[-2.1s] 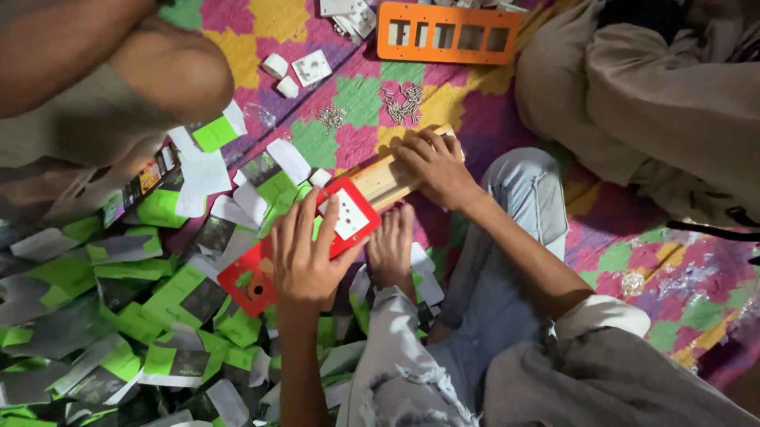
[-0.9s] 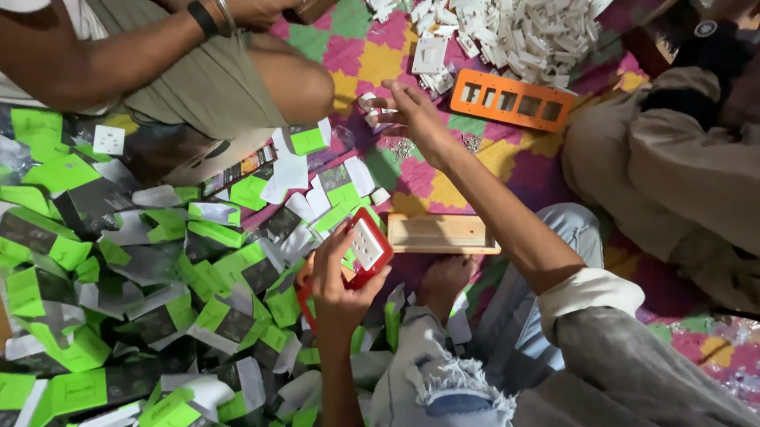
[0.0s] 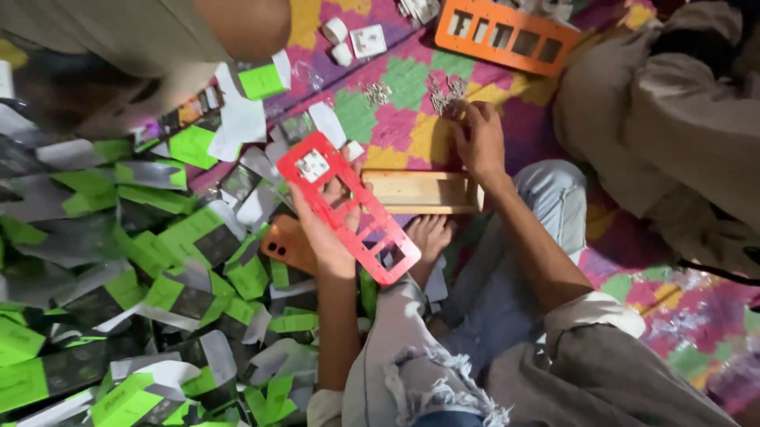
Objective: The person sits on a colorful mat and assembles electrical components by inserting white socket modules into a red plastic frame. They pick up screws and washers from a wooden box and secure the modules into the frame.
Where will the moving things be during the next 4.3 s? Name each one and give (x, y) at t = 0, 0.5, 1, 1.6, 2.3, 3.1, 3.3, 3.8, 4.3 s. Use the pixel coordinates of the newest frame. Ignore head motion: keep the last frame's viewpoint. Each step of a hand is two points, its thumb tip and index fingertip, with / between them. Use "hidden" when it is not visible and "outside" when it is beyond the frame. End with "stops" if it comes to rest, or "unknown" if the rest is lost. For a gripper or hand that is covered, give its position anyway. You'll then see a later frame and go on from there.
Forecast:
red plastic frame with white socket: (349, 209) (356, 209) (360, 208) (365, 209) (351, 210) (354, 210) (359, 209) (366, 209) (369, 209)
single small silver screw: hidden hidden (459, 116) (409, 143) (399, 126) (390, 109) (375, 153) (360, 159) (365, 159)
left hand: (288, 182)/(323, 150) (296, 185)/(330, 153) (303, 184)/(340, 150) (315, 188)/(357, 152) (295, 193)/(326, 157) (298, 194)/(334, 156) (306, 190)/(339, 156) (316, 191)/(360, 163) (319, 189)/(358, 159)
right hand: (453, 126)/(456, 107) (456, 111)/(455, 101) (459, 111)/(461, 113) (421, 147)/(419, 141) (423, 103)/(420, 90) (392, 111)/(393, 109) (384, 157)/(385, 151) (371, 163)/(367, 154) (374, 159)/(369, 150)

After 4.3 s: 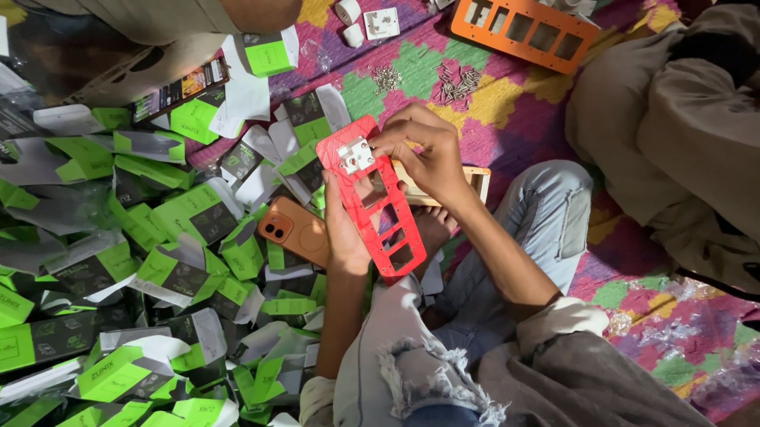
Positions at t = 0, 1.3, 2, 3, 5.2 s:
red plastic frame with white socket: (372, 197) (372, 199) (372, 200) (400, 179) (420, 187)
left hand: (322, 173)/(363, 146) (318, 173)/(366, 144) (317, 173)/(365, 144) (347, 172)/(318, 144) (377, 184)/(380, 182)
right hand: (380, 146)/(376, 137) (386, 183)/(385, 153) (386, 181)/(382, 152) (435, 194)/(423, 152) unknown

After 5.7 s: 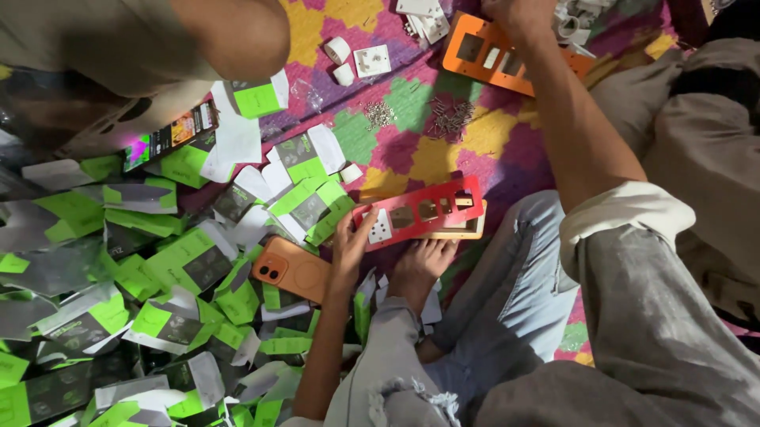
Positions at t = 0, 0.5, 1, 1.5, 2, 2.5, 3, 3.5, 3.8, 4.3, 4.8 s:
red plastic frame with white socket: (418, 213) (418, 205) (427, 174) (429, 176) (392, 212) (343, 252) (338, 254) (339, 255) (344, 245) (337, 239) (335, 229)
white switch module: hidden hidden (422, 197) (411, 200) (362, 237) (305, 283) (298, 285) (301, 285) (308, 273) (297, 271) (296, 263)
two-compartment wooden screw tray: hidden hidden hidden (386, 132) (386, 132) (404, 132) (464, 164) (435, 192) stops
left hand: (374, 211)/(376, 207) (373, 218)/(370, 209) (379, 211)/(375, 201) (369, 210)/(377, 201) (320, 237)/(322, 230) (262, 286)/(265, 274) (253, 284)/(261, 276) (256, 282)/(266, 272) (265, 268)/(267, 250) (252, 270)/(261, 262) (251, 264)/(261, 256)

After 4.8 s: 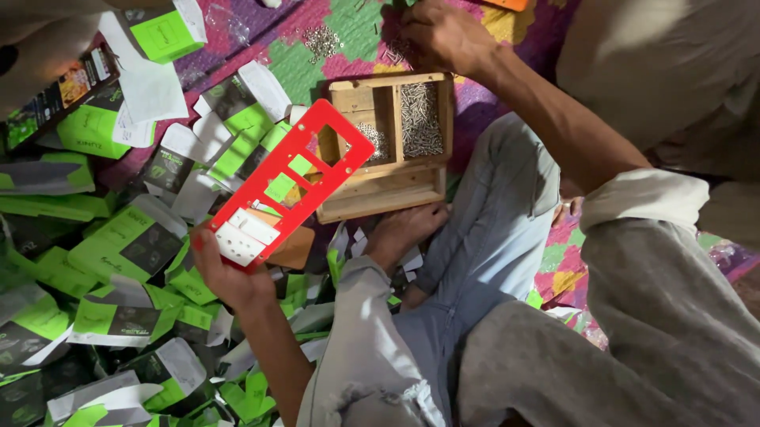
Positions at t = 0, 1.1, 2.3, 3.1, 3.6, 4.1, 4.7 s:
red plastic frame with white socket: (291, 184) (376, 198) (389, 198) stops
white switch module: (254, 227) (349, 202) (374, 199) stops
bunch of long silver screws: (401, 47) (405, 41) (393, 57) (416, 39) (417, 131) hidden hidden
left hand: (203, 235)/(212, 226) (319, 183)/(323, 182) (376, 68)/(385, 26) (404, 37)/(403, 28) (408, 142)/(406, 124) (360, 110)/(349, 88) (373, 47)/(385, 24)
right hand: (404, 50)/(391, 29) (431, 46)/(423, 23) (409, 69)/(395, 19) (408, 55)/(407, 27) (420, 147)/(415, 116) (474, 101)/(475, 82) (404, 54)/(391, 17)

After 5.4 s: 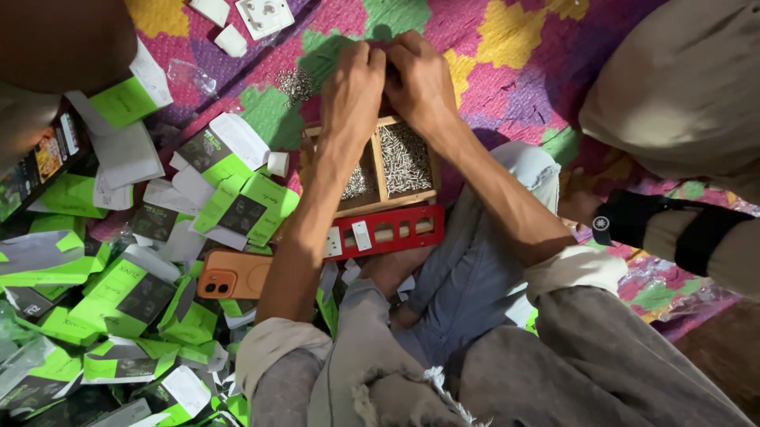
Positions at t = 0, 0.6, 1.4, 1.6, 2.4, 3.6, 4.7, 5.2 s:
left hand: (369, 66)/(375, 47) (398, 78)/(393, 71) (355, 140)/(343, 133) (373, 101)/(363, 93) (372, 70)/(386, 51) (373, 45)/(378, 38) (312, 152)/(292, 142) (325, 170)/(315, 161)
right hand: (385, 70)/(381, 48) (410, 80)/(404, 71) (392, 72)/(381, 55) (390, 71)/(382, 54) (415, 93)/(397, 89) (408, 92)/(396, 87) (397, 96)/(380, 98) (417, 154)/(436, 117)

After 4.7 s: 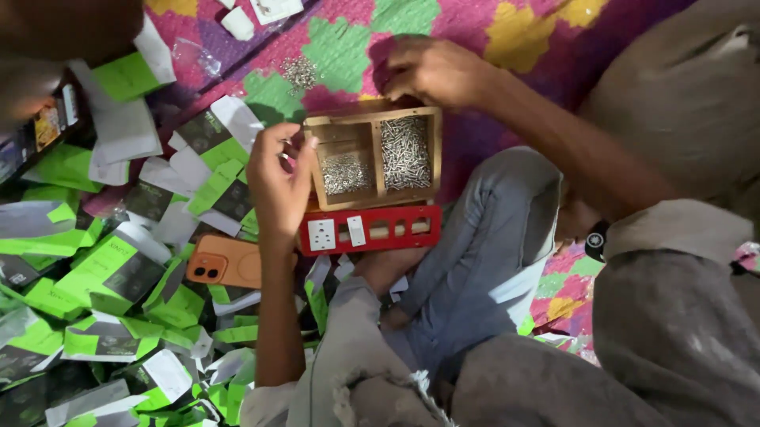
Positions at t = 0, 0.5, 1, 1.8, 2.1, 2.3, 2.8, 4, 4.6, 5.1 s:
two-compartment wooden screw tray: (374, 158) (377, 156) (419, 66) (412, 70) stops
bunch of small silver nuts: (298, 72) (298, 72) (298, 72) (290, 73) (287, 74) (285, 74) (283, 74) hidden (272, 77) (297, 92)
left hand: (314, 143)/(296, 131) (326, 163)/(317, 154) (361, 72)/(351, 68) (264, 114)/(265, 109) (260, 107)/(262, 107) (257, 108)/(262, 104) (257, 104)/(264, 103) (260, 95)/(239, 73) (279, 99)/(263, 65) (291, 101)/(296, 73)
right hand: (404, 94)/(386, 95) (420, 153)/(442, 117) (476, 63)/(491, 47) (285, 88)/(263, 26) (305, 126)/(275, 52) (296, 85)/(273, 51) (293, 63)/(280, 49) (258, 85)/(248, 27) (289, 113)/(271, 68) (305, 119)/(286, 81)

